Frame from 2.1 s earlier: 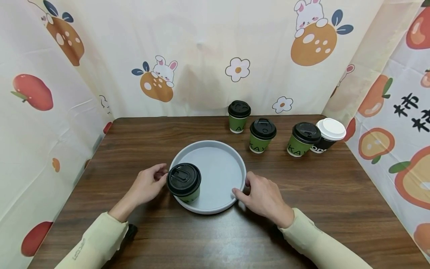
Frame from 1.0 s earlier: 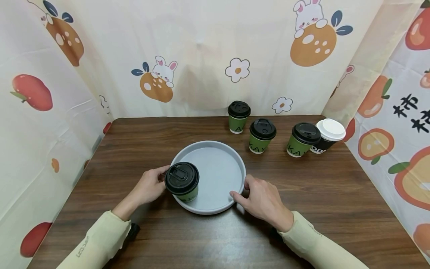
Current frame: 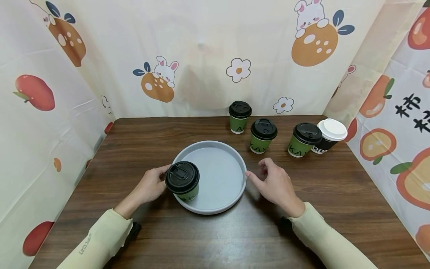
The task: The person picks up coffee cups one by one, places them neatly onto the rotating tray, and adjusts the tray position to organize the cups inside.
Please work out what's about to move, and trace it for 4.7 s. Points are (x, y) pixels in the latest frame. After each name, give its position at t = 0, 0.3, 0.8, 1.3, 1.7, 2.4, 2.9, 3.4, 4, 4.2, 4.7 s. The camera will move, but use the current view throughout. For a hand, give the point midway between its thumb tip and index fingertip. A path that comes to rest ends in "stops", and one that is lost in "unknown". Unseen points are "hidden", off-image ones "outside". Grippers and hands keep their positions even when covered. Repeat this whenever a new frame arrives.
right hand: (254, 170) (259, 162) (265, 155) (267, 151) (268, 149) (269, 144) (268, 142) (266, 141) (265, 140) stops

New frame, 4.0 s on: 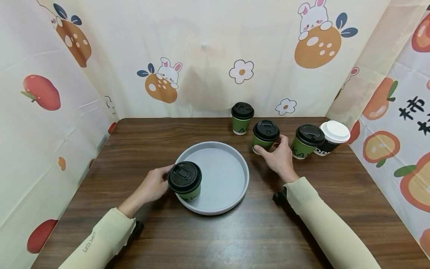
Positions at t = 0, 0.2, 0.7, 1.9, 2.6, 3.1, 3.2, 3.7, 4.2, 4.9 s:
green coffee cup with black lid: (265, 137) (265, 138) (266, 137) (265, 138) (265, 137) (263, 138) (263, 138) (261, 138) (258, 139) (249, 146)
right hand: (267, 141) (267, 141) (267, 139) (267, 139) (266, 138) (265, 138) (264, 138) (262, 138) (259, 140) (250, 148)

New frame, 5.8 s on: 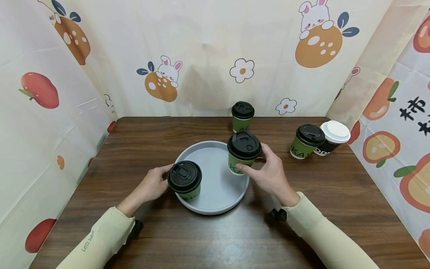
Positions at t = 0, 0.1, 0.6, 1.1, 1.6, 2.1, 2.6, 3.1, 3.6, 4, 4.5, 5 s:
green coffee cup with black lid: (243, 152) (242, 153) (238, 157) (235, 161) (230, 166) (226, 172) (222, 177) (220, 181) (219, 183) (218, 185) stops
right hand: (244, 156) (243, 157) (239, 161) (236, 164) (231, 169) (227, 176) (224, 181) (221, 185) (220, 187) (219, 189) stops

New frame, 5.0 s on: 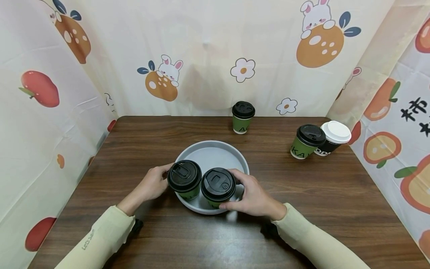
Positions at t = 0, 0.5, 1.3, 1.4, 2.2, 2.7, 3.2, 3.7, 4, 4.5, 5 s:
right hand: (219, 191) (220, 192) (223, 192) (224, 191) (232, 184) (235, 177) (239, 165) (241, 155) (242, 152) stops

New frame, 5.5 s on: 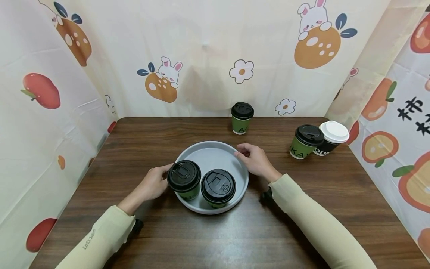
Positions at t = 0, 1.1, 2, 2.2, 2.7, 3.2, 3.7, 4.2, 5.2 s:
green coffee cup with black lid: (185, 180) (185, 180) (184, 180) (184, 179) (182, 177) (182, 176) (182, 175) (181, 174) (181, 170)
green coffee cup with black lid: (218, 189) (218, 189) (216, 189) (216, 190) (213, 190) (211, 190) (210, 190) (208, 190) (204, 190)
left hand: (175, 171) (176, 170) (175, 169) (174, 169) (170, 166) (166, 165) (162, 166) stops
right hand: (236, 150) (236, 152) (236, 153) (237, 154) (239, 156) (240, 157) (241, 158) (242, 160) (243, 165)

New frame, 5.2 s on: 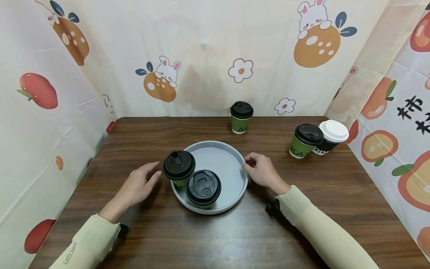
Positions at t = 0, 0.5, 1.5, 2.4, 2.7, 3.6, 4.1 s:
green coffee cup with black lid: (180, 170) (180, 168) (180, 163) (182, 159) (182, 158) (184, 153) (185, 152)
green coffee cup with black lid: (204, 190) (202, 189) (197, 188) (192, 186) (190, 185) (187, 182) (185, 181)
left hand: (158, 167) (157, 168) (157, 168) (159, 169) (161, 170) (166, 167) (168, 166)
right hand: (243, 164) (243, 166) (247, 172) (247, 178) (247, 181) (246, 187) (244, 190)

